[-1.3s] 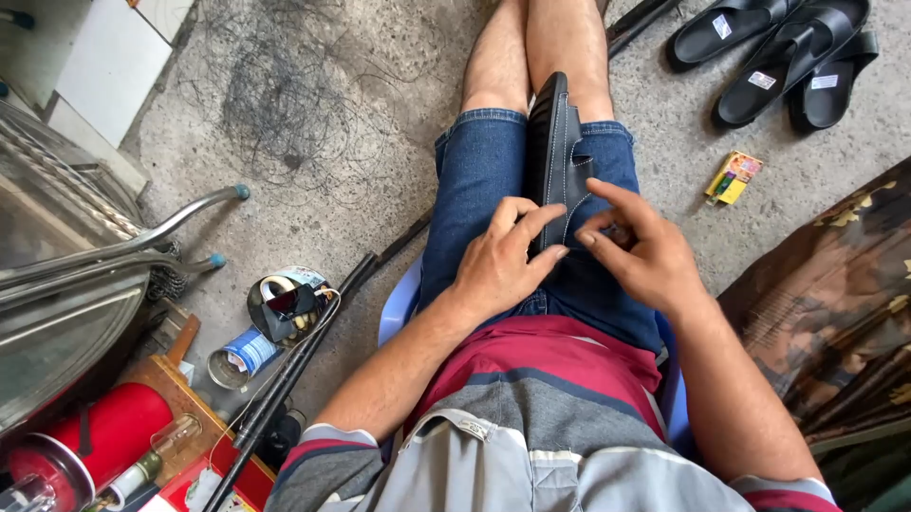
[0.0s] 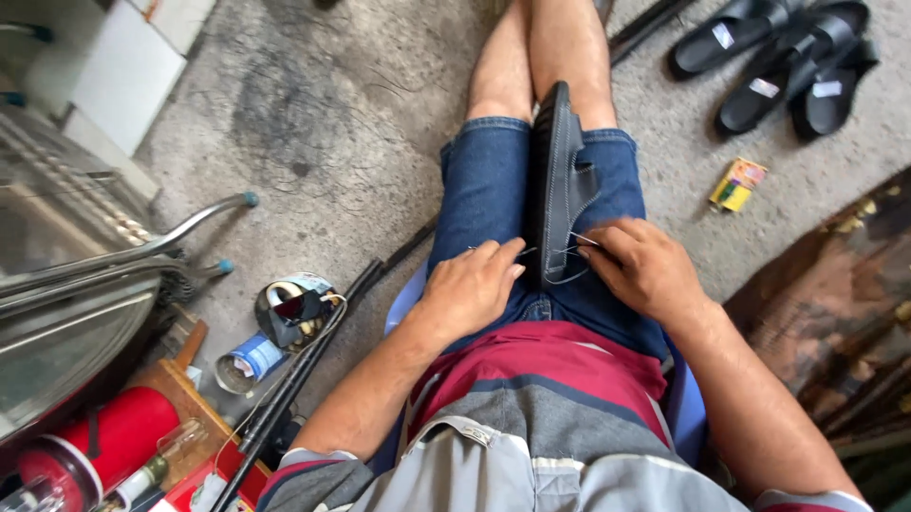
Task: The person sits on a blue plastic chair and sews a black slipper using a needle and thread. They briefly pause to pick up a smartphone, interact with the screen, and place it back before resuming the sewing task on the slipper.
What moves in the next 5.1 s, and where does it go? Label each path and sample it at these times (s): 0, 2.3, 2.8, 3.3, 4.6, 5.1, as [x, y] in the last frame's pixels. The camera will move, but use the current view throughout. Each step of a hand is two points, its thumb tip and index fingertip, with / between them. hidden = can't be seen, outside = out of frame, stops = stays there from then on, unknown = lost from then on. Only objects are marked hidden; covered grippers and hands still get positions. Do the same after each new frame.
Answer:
black slipper with stitched edge: [561, 178] hidden [618, 187] [605, 187] [593, 188] [590, 190]
black smartphone: [296, 309] [258, 319] [226, 318] [178, 341] [156, 369] [156, 369]
thin sewing thread: [567, 270] [529, 242] stops
white charging cable: [337, 303] [337, 303] [321, 330] [295, 361] [234, 418] [239, 418]
left hand: [518, 270]/[523, 243] [290, 295]/[291, 334] [271, 300]/[264, 310] [229, 311]/[235, 302] [269, 302]/[208, 322] [270, 302]/[210, 325]

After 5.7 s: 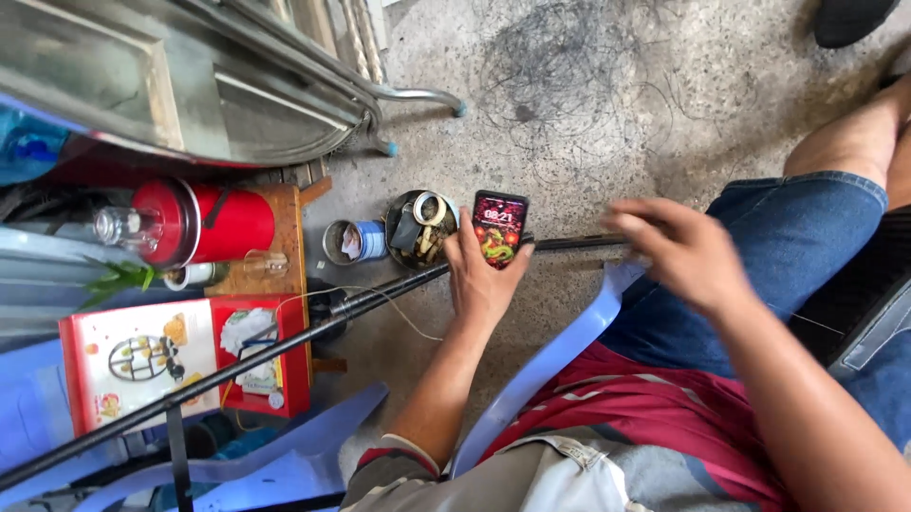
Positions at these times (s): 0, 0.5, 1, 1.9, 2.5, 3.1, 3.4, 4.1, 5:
black smartphone: [498, 228] [526, 243] [526, 251] [740, 158] [741, 191] [773, 209] [804, 222] [841, 268] outside
white charging cable: [399, 310] [407, 333] [288, 322] [228, 376] [218, 288] [212, 298] [296, 334] hidden hidden
left hand: [532, 251]/[463, 207] [545, 282]/[487, 217] [463, 295]/[470, 273] [121, 356]/[124, 341] [191, 297]/[188, 287] [264, 271]/[271, 289] [345, 290]/[348, 293] [356, 287]/[365, 269] outside
right hand: [616, 219]/[613, 203] [551, 210]/[554, 210] [589, 213]/[590, 222] [817, 188]/[803, 177] [828, 210]/[817, 223] [857, 232]/[832, 225] [883, 249]/[859, 244] [893, 328]/[888, 333] outside

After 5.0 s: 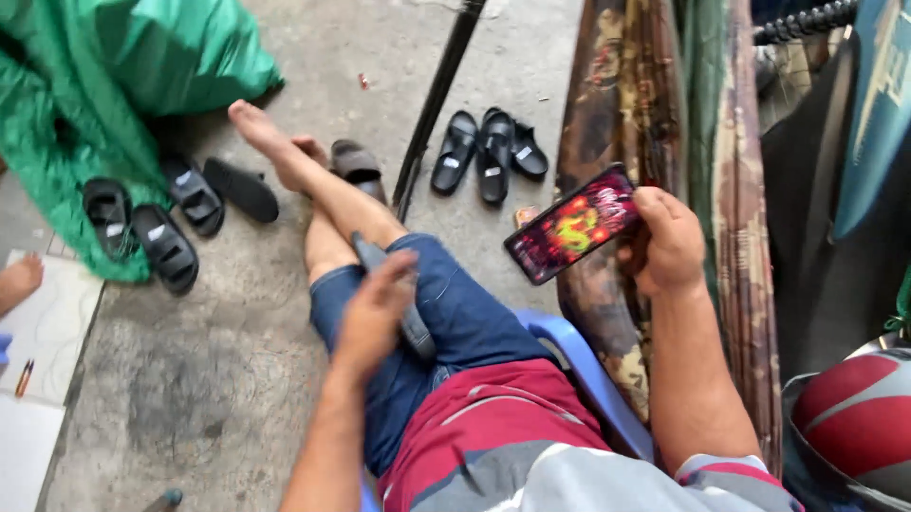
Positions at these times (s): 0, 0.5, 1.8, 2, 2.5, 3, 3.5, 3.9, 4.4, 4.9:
black smartphone: [575, 225] [512, 252] [559, 214] [572, 210] [708, 131] [749, 97] [768, 102] [689, 135] [677, 154] [782, 134]
red thread snips: hidden hidden [599, 217] [611, 206] [760, 132] [795, 106] [816, 109] [725, 139] [719, 151] [823, 133]
camouflage hammock with green lining: [669, 156] [669, 156] [669, 156] [669, 156] [669, 156] [683, 185] [692, 201] [682, 236] [684, 224] [714, 183]
left hand: [403, 293]/[404, 261] [479, 265]/[497, 255] [529, 232]/[556, 217] [529, 210]/[575, 204] [587, 229]/[573, 204] [615, 289]/[639, 281] [616, 309]/[630, 307] [629, 312]/[623, 313] [646, 229]/[635, 241] [557, 219]/[578, 209]
right hand: [637, 202]/[633, 209] [641, 190]/[647, 181] [586, 210]/[578, 209] [596, 202]/[595, 207] [748, 132]/[746, 145] [783, 107]/[773, 113] [804, 105]/[794, 113] [715, 131]/[713, 139] [703, 152]/[700, 157] [812, 133]/[800, 129]

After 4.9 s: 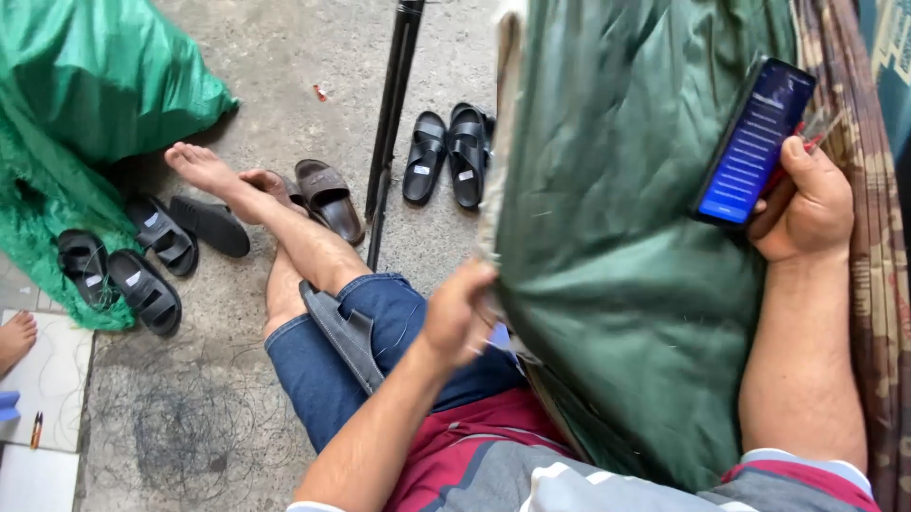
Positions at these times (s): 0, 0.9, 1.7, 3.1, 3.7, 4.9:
black smartphone: [753, 142] [617, 160] [598, 165] stops
red thread snips: [797, 149] [670, 140] [635, 158] [584, 196] [587, 250] [587, 250]
camouflage hammock with green lining: [655, 242] [625, 236] [623, 243] [640, 235] [629, 245] [625, 254]
left hand: [496, 270]/[519, 254] [519, 241]/[525, 240] [516, 252]/[523, 247] stops
right hand: [788, 140]/[775, 134] [666, 145]/[677, 125] [648, 225]/[640, 185] [581, 209]/[600, 177] [638, 163]/[631, 112] [638, 168]/[649, 150]

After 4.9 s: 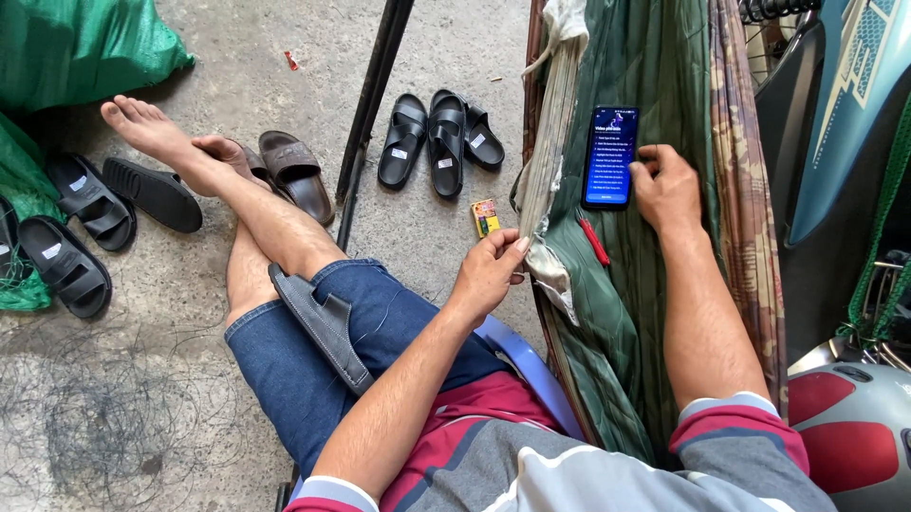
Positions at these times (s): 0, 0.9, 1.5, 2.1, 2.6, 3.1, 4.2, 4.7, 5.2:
black smartphone: [609, 156] [609, 156] [609, 156] [609, 156] [609, 156] [615, 156] [516, 203] [466, 231] [463, 243]
left hand: [524, 241]/[527, 235] [520, 241]/[522, 236] [520, 242]/[523, 236] [519, 242]/[522, 238] [521, 242]/[524, 238] [520, 241]/[524, 237] [493, 227]/[490, 194] [444, 240]/[452, 213] [441, 249]/[451, 225]
right hand: [631, 167]/[641, 151] [604, 201]/[632, 151] [607, 201]/[631, 151] [595, 204]/[634, 144] [593, 189]/[639, 148] [619, 192]/[641, 163] [513, 258]/[563, 168] [491, 282]/[532, 195] [513, 250]/[515, 222]

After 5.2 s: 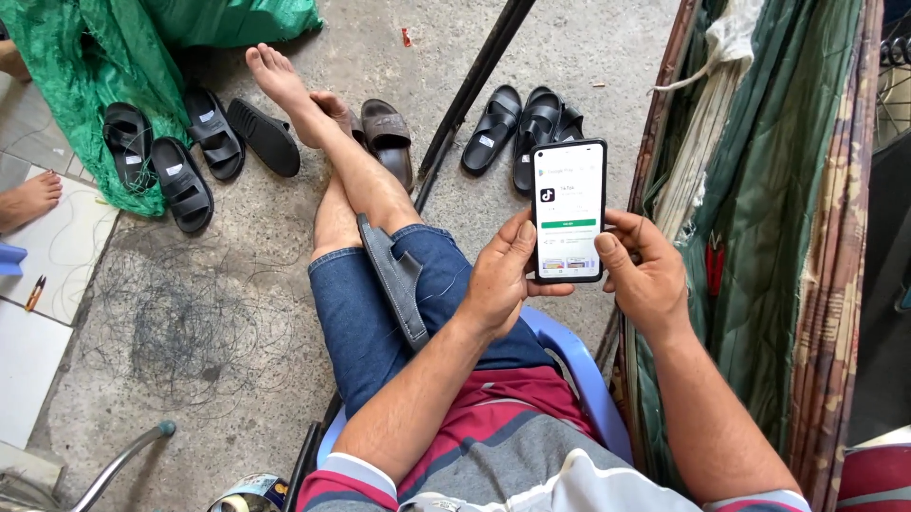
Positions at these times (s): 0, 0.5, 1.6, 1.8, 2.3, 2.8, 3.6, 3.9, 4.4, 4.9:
black smartphone: [568, 210] [547, 205] [559, 215] [555, 214] [713, 169] [754, 166] [689, 190] [692, 192] [689, 202] [686, 213]
sewing needle: hidden hidden hidden hidden hidden hidden [728, 214] [734, 222] [681, 243] hidden
camouflage hammock with green lining: [764, 242] [764, 242] [764, 242] [764, 242] [764, 242] [736, 260] [745, 248] [752, 254] [759, 255] [767, 236]
left hand: [531, 223]/[544, 203] [511, 220]/[525, 199] [523, 228]/[534, 206] [518, 228]/[530, 207] [578, 257]/[592, 248] [653, 308]/[636, 293] [613, 310]/[608, 302] [612, 310]/[606, 304] [603, 309]/[597, 303] [593, 313]/[588, 307]
right hand: [602, 238]/[609, 213] [580, 256]/[581, 226] [557, 268]/[573, 228] [578, 255]/[578, 233] [744, 207]/[740, 208] [778, 196]/[776, 193] [704, 215]/[698, 216] [709, 219]/[704, 216] [657, 243]/[659, 239] [713, 234]/[721, 223]

